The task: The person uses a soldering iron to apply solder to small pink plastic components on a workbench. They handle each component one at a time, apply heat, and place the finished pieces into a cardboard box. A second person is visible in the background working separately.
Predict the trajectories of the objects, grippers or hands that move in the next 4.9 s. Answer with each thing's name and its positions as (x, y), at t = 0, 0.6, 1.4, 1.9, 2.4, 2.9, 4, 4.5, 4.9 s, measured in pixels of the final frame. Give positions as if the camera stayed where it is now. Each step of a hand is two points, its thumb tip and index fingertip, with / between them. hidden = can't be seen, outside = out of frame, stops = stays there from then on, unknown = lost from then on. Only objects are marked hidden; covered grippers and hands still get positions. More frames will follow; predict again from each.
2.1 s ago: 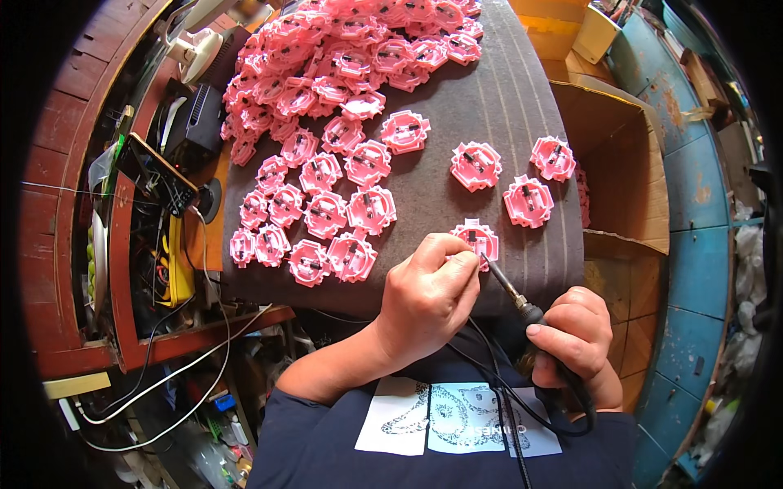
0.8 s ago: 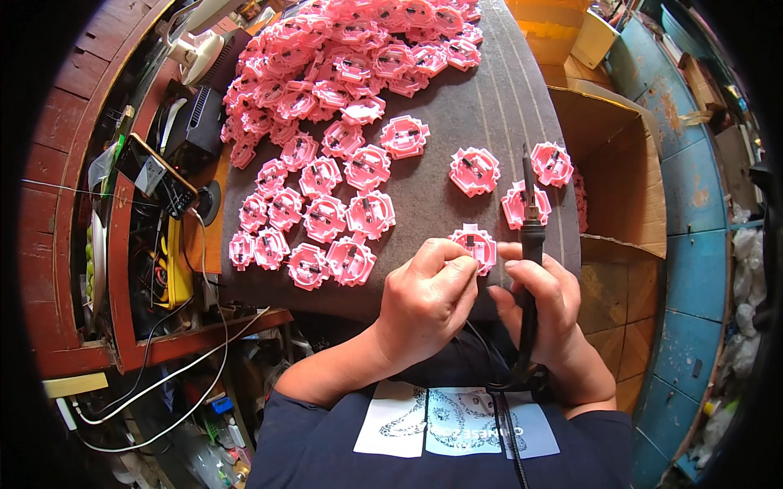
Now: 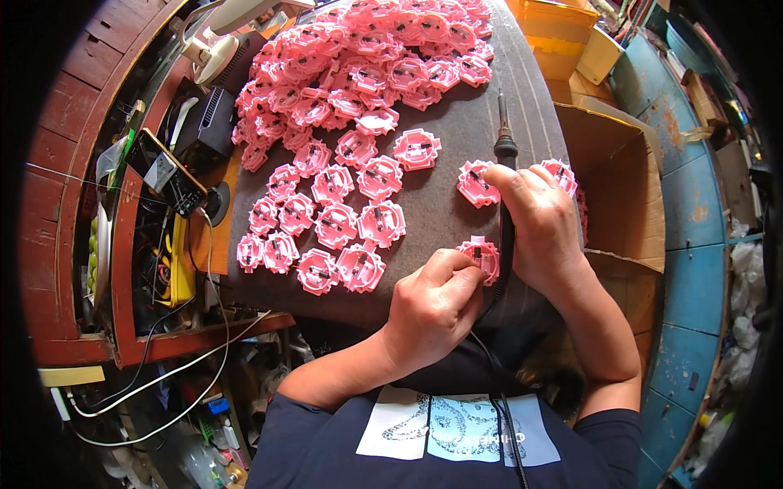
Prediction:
black soldering iron: (505, 156) (591, 162) (538, 255) (544, 252) (539, 276) (560, 301) (543, 338) (545, 338) (555, 315)
pink plastic component: (478, 259) (482, 246) (496, 265) stops
pink plastic component: (481, 183) (526, 205) (487, 203) stops
left hand: (473, 286)/(481, 273) (479, 269)/(481, 260) (488, 300)/(506, 280) (494, 292)/(504, 277) stops
right hand: (499, 210)/(488, 170) (558, 212)/(570, 185) (507, 290)/(517, 281) (511, 288)/(525, 276) (498, 308)/(514, 297) (545, 371)/(565, 307) (531, 376)/(536, 350) (533, 374)/(538, 349) (534, 342)/(550, 328)

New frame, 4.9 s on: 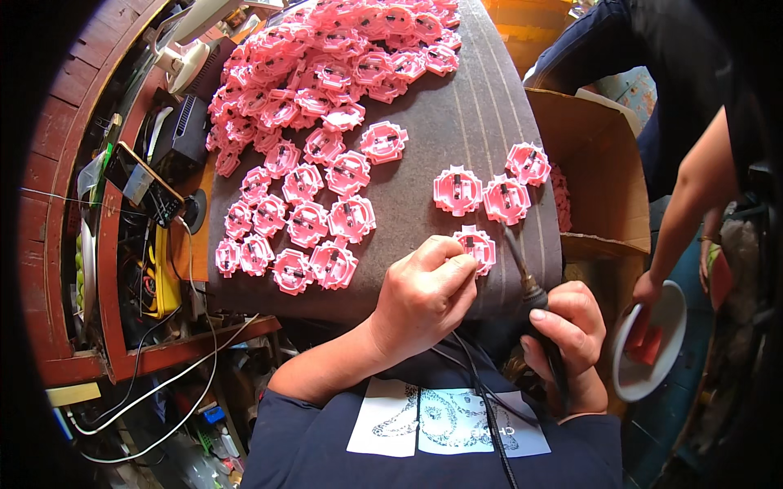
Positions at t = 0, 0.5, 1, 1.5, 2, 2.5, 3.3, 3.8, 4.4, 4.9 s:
black soldering iron: (536, 301) (530, 234) (501, 213) (502, 214) (508, 214) (450, 190) (468, 219) (448, 217) (497, 224) (497, 240)
pink plastic component: (352, 219) (352, 219) (352, 219) (352, 219) (356, 217) (410, 222) (439, 230) (441, 229) (453, 237) (460, 239)
left hand: (470, 276)/(477, 263) (471, 275)/(479, 260) (476, 278)/(478, 262) (474, 274)/(481, 260) (362, 248)/(356, 221) (422, 269)/(416, 226) (439, 269)/(445, 245) (434, 271)/(438, 251) (447, 265)/(454, 249) (457, 266)/(461, 252)
right hand: (517, 330)/(531, 315) (493, 281)/(502, 257) (481, 279)/(476, 241) (483, 279)/(480, 244) (474, 277)/(483, 240) (450, 245)/(433, 214) (456, 279)/(450, 249) (441, 276)/(435, 249) (467, 287)/(464, 256) (468, 293)/(470, 267)

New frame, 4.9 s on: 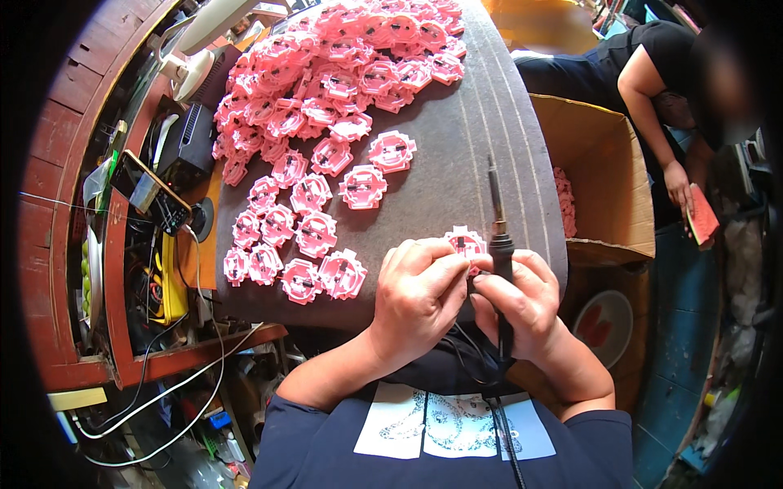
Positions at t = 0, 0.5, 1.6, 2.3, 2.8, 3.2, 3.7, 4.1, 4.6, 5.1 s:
black soldering iron: (502, 249) (524, 306) (516, 320) (520, 320) (527, 315) (523, 254) (489, 216) (489, 215) (489, 215) (521, 193)
pink plastic component: (465, 248) (462, 250) hidden hidden hidden (462, 250) (462, 250) (461, 250) (461, 249) (487, 226)
right hand: (474, 302)/(476, 277) (516, 351)/(521, 318) (515, 352)/(514, 331) (516, 354)/(517, 331) (517, 352)/(521, 327) (497, 298)/(505, 273) (477, 282)/(472, 241) (473, 281)/(470, 242) (475, 278)/(471, 240) (499, 248)/(501, 212)

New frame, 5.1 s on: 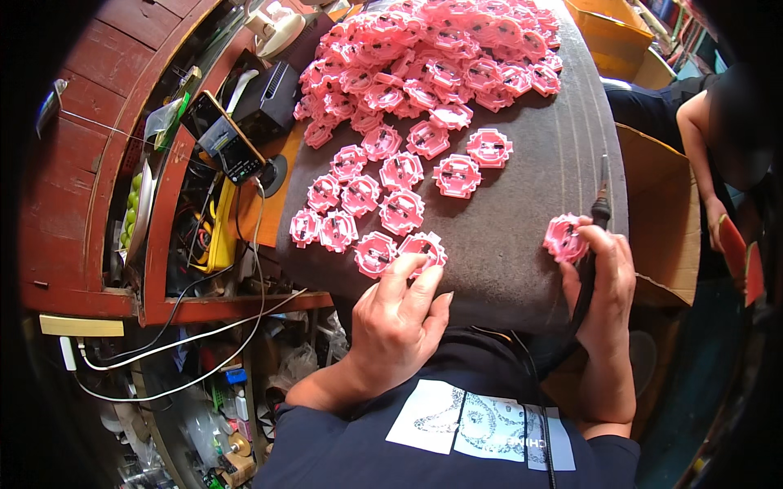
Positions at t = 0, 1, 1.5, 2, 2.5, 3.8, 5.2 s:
black soldering iron: (601, 214) (558, 256) (561, 246) (575, 260) (551, 263) (557, 336) (550, 226)
pink plastic component: (566, 238) (588, 227) stops
pink plastic component: (422, 254) (520, 259) stops
left hand: (444, 298)/(444, 266) (512, 289)/(524, 263) (517, 293)/(532, 272) (518, 285)/(526, 272) (514, 282)/(520, 270) stops
right hand: (570, 262)/(582, 228) (524, 301)/(532, 276) (534, 289)/(538, 268) (531, 300)/(544, 282) (523, 307)/(531, 285) (544, 379)/(546, 346) (524, 291)/(529, 249)

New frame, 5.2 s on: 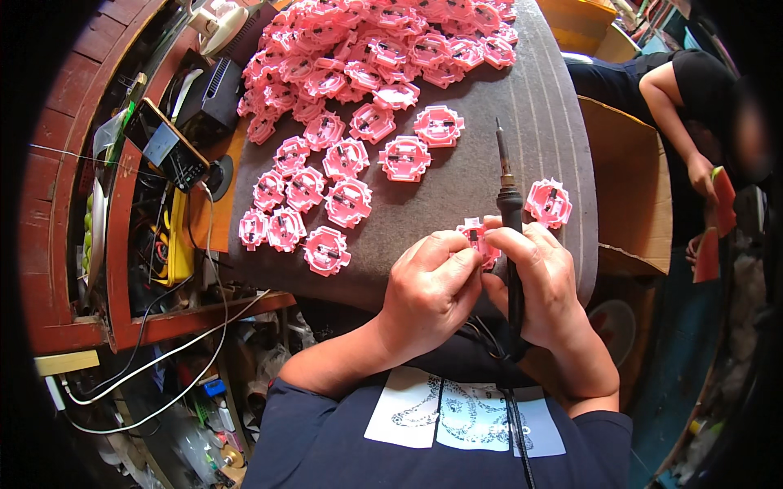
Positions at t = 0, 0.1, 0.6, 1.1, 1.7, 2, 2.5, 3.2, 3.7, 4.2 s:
black soldering iron: (510, 204) (509, 202) (508, 201) (555, 176) (517, 218) (521, 210) (531, 208) (531, 238) (527, 299) (521, 308)
pink plastic component: (477, 242) (477, 242) (476, 243) (513, 214) (532, 201) stops
pink plastic component: (404, 159) (404, 159) (404, 159) (427, 188) (473, 241) (479, 237) (479, 234) (474, 229) stops
left hand: (472, 266)/(481, 253) (471, 265)/(480, 252) (469, 267)/(476, 247) (435, 225)/(433, 193) (469, 269)/(481, 245) (467, 275)/(489, 249) (477, 260)/(487, 245) (476, 254)/(482, 240) stops
right hand: (487, 276)/(488, 231) (487, 274)/(486, 230) (486, 273)/(486, 228) (520, 238)/(531, 192) (493, 276)/(491, 247) (494, 265)/(499, 238) (496, 264)/(506, 239) (491, 295)/(507, 266) (518, 335)/(529, 309) (515, 339)/(519, 319)

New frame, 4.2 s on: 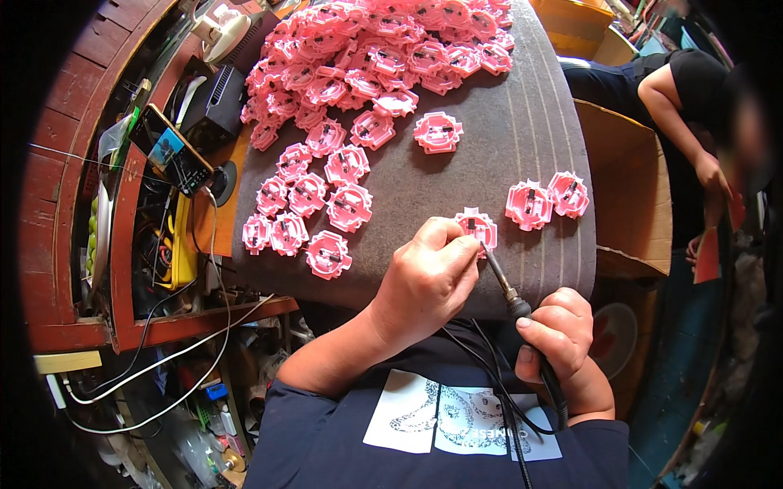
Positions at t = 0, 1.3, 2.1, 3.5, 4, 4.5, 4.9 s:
black soldering iron: (520, 311) (514, 188) (518, 183) (529, 212) (558, 240) (525, 233) (537, 270)
pink plastic component: (473, 232) (473, 232) (479, 230) (512, 200) stops
pink plastic component: (438, 132) (438, 132) (439, 131) (479, 237) stops
left hand: (473, 258)/(479, 246) (472, 259)/(480, 244) (450, 179)/(446, 144) (473, 279)/(491, 247) (476, 263)/(485, 247) stops
right hand: (515, 341)/(517, 321) (482, 264)/(488, 218) (487, 255)/(492, 211) (491, 269)/(493, 247) (492, 281)/(509, 270) (484, 280)/(490, 263) (520, 355)/(554, 283)

